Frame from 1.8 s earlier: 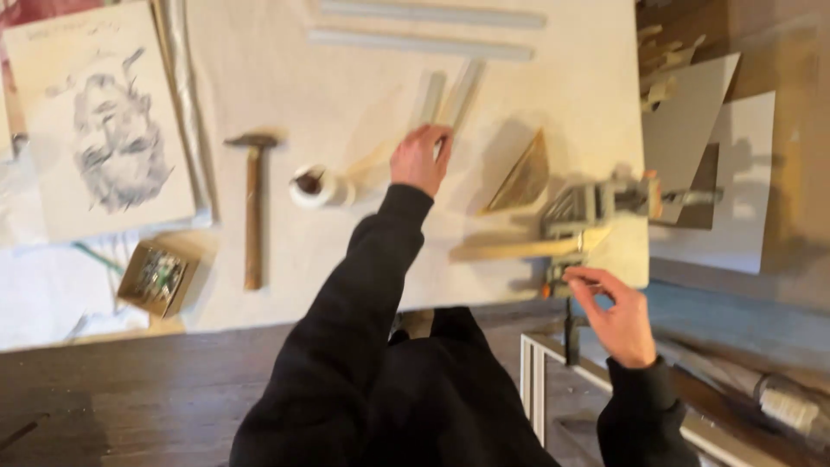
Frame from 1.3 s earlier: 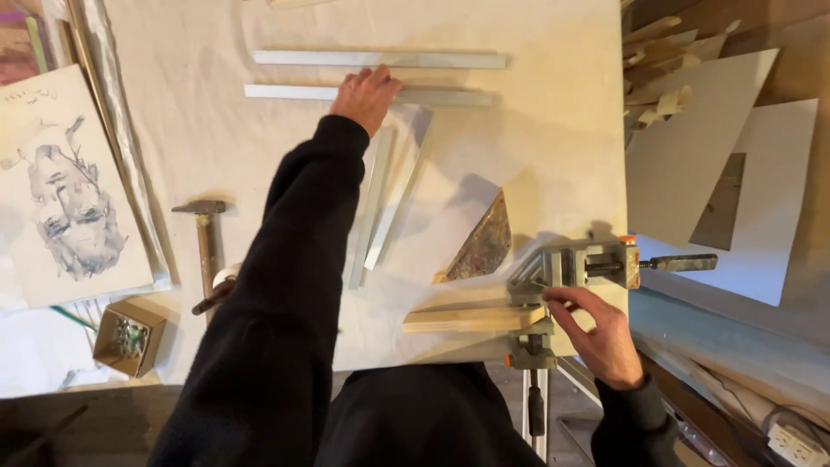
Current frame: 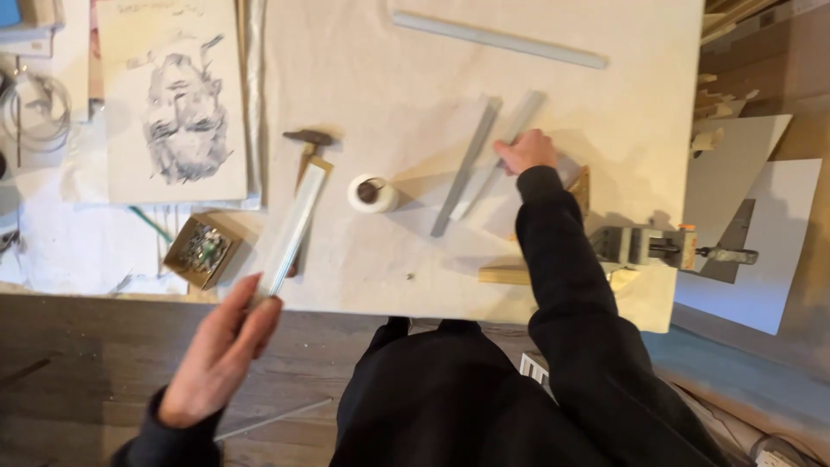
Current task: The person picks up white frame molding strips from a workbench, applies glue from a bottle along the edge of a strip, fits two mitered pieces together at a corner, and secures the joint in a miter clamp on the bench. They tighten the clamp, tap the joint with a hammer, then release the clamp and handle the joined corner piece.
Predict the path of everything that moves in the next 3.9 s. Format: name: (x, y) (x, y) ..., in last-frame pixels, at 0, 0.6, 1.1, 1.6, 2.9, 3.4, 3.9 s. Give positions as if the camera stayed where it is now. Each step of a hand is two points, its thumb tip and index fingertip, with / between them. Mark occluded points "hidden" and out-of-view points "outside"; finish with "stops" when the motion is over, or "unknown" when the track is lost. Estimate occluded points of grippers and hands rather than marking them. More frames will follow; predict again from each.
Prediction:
long white molding strip: (266, 288) (189, 348) (147, 357) (95, 363) (155, 377) (163, 379) (162, 382)
short white molding strip: (499, 154) (494, 244) (317, 390) (292, 353) (219, 347) (218, 355) (218, 360)
left hand: (271, 310)/(285, 294) (225, 320)/(251, 310) (184, 319)/(207, 305) (132, 329)/(155, 314) (205, 364)/(192, 310) (216, 368)/(196, 316) (245, 372)/(212, 326)
right hand: (496, 142)/(508, 160) (507, 243)/(499, 233) (359, 384)/(349, 382) (332, 353)/(313, 350) (234, 331)/(241, 312) (241, 336)/(245, 318) (244, 335)/(248, 317)

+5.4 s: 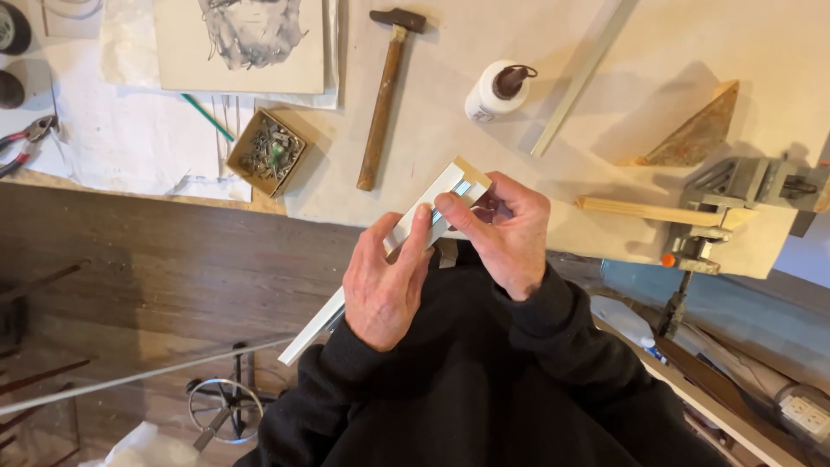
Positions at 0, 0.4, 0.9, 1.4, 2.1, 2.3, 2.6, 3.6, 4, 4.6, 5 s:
long white molding strip: (373, 258) (369, 257) (343, 275) (339, 282) (344, 277) (323, 290) (324, 296) (323, 327) (322, 328) (302, 330) (305, 329)
short white molding strip: (405, 257) (394, 255) (372, 267) (368, 272) (375, 266) (357, 279) (358, 292) (364, 330) (363, 332) (341, 324) (345, 320)
white glue bottle with brown nozzle: (495, 92) (495, 92) (495, 92) (495, 92) (493, 104) (494, 108) (695, 55) (650, 177) (657, 168) (644, 155) (637, 148)
left hand: (425, 254)/(424, 209) (418, 247)/(413, 199) (395, 256)/(384, 209) (393, 258)/(382, 212) (397, 255)/(394, 208) (379, 263)/(375, 218) (383, 290)/(381, 240) (388, 326)/(399, 288) (387, 326)/(398, 288) (367, 318)/(367, 273) (371, 313)/(372, 267)
right hand: (448, 199)/(451, 183) (490, 168)/(495, 151) (506, 88)/(512, 70) (534, 68)/(527, 67) (522, 93)/(444, 99) (534, 87)/(488, 84) (775, 53)/(680, 43) (752, 198)/(655, 122) (737, 181)/(663, 134) (793, 122)/(792, 74) (606, 156)/(624, 113)

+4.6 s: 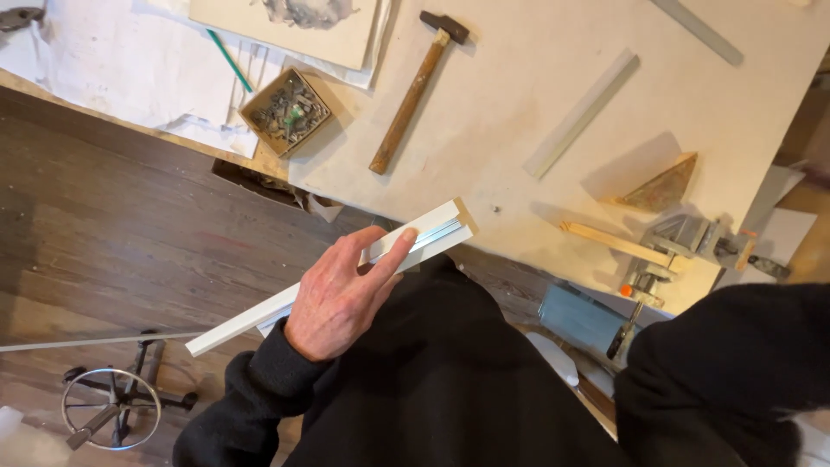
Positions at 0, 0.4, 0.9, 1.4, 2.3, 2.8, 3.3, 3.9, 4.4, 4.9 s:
long white molding strip: (324, 278) (324, 279) (355, 275) (354, 273) (356, 281) (308, 298) (289, 304) (319, 292) (362, 318) (413, 347)
short white molding strip: (366, 279) (366, 277) (396, 280) (397, 278) (399, 291) (351, 297) (330, 302) (349, 305) (392, 337) (442, 367)
white glue bottle with brown nozzle: (689, 158) (675, 156) (714, 138) (698, 133) (694, 114) (539, 88) (486, 73) (462, 93) stops
left hand: (386, 281)/(409, 229) (387, 278)/(411, 227) (418, 278)/(448, 234) (417, 277)/(447, 232) (423, 293)/(454, 252) (375, 299)/(395, 250) (359, 304)/(367, 252) (365, 322)/(389, 269) (402, 353)/(439, 310) (444, 382)/(488, 341)
right hand: (749, 182)/(749, 147) (649, 158)/(659, 132) (796, 152)/(697, 108) (767, 153)/(690, 111) (771, 138)/(698, 72) (533, 100)/(518, 73) (465, 102)/(466, 90) (503, 262)/(472, 230) (547, 325)/(514, 288) (619, 416)/(585, 394)

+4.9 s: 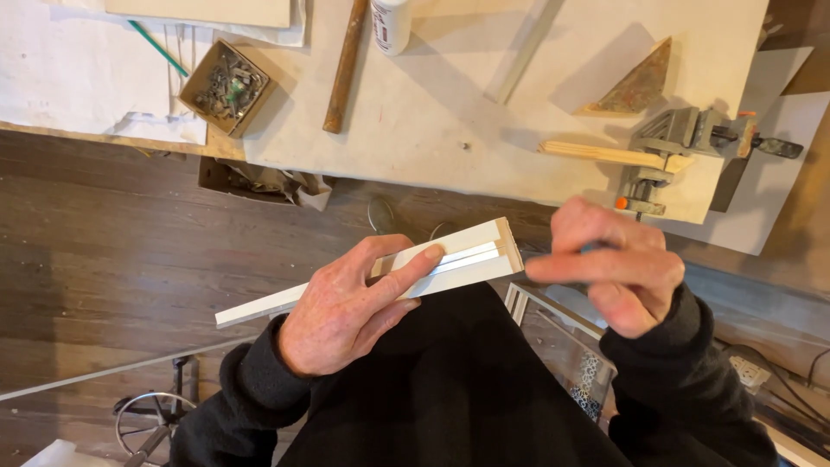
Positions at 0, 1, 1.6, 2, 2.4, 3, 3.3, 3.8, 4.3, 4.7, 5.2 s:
long white molding strip: (359, 274) (411, 308) (415, 306) (410, 304) (395, 302) stops
short white molding strip: (394, 289) (445, 321) (449, 320) (446, 317) (435, 310) stops
left hand: (406, 308)/(434, 249) (460, 336)/(490, 281) (464, 338)/(494, 280) (455, 332)/(490, 278) (452, 308)/(485, 262) stops
right hand: (583, 295)/(542, 279) (628, 284)/(579, 246) (640, 295)/(595, 287) (672, 338)/(621, 318) (611, 293)/(560, 255) (619, 288)/(562, 245) (627, 267)/(570, 221) (623, 266)/(570, 217) (645, 283)/(577, 233) (627, 297)/(563, 256) (633, 305)/(564, 262)

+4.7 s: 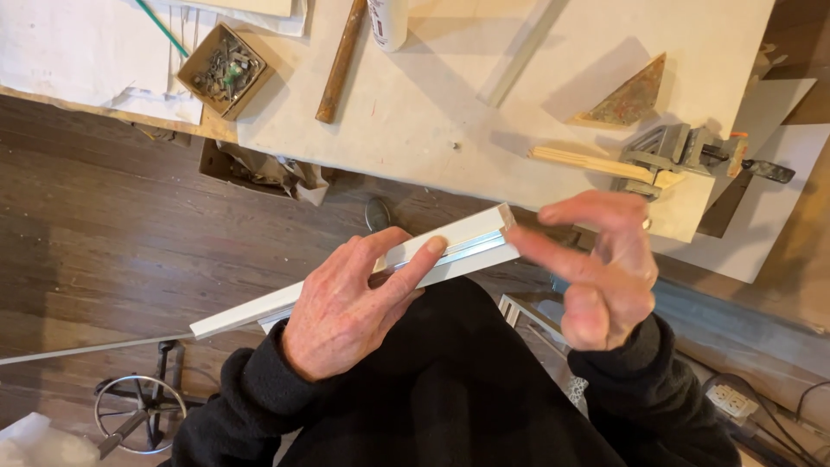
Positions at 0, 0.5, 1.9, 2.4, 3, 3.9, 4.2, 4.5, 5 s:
long white molding strip: (348, 274) (348, 274) (358, 276) (358, 276) (363, 279) (311, 267) (311, 279) (315, 265) (294, 251)
short white molding strip: (389, 285) (390, 286) (395, 288) (395, 287) (400, 292) (346, 271) (345, 282) (351, 270) (326, 257)
left hand: (407, 288)/(438, 239) (407, 293)/(438, 240) (407, 306)/(435, 243) (405, 307)/(433, 242) (409, 315)/(438, 249) (358, 279)/(364, 224) (356, 292)/(366, 236) (369, 277)/(387, 224) (354, 259)/(378, 208)
right hand: (572, 281)/(518, 241) (577, 290)/(518, 247) (654, 314)/(545, 255) (696, 311)/(562, 261) (637, 253)/(525, 192) (474, 230)/(447, 225) (444, 211)/(455, 184) (426, 244)/(419, 219) (446, 225)/(457, 205)

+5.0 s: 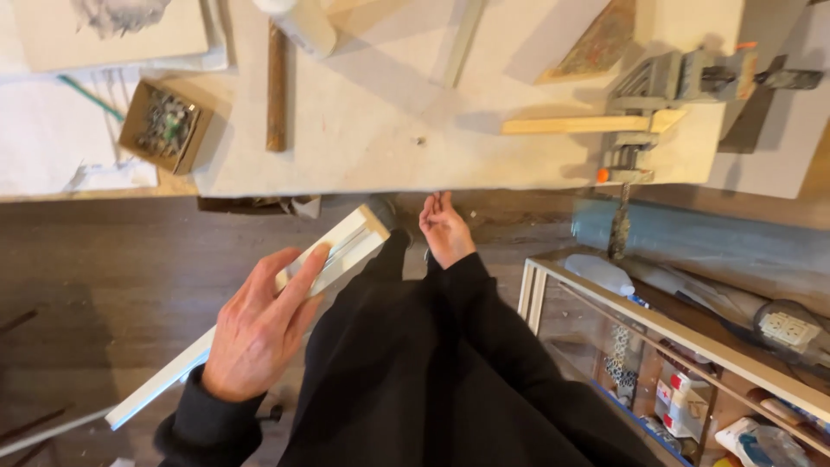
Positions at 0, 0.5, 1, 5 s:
long white molding strip: (244, 314) (396, 189) (645, 95) hidden
short white molding strip: (281, 310) (451, 231) (647, 178) (608, 106)
mottled triangular wood block: (600, 43) (600, 43) (600, 43) (666, 65)
left hand: (317, 300)/(323, 246) (497, 266)/(539, 253) (670, 231)/(721, 217) (644, 78)/(648, 47)
right hand: (433, 217)/(440, 193) (491, 217)/(470, 155) (664, 143)/(630, 81) unknown

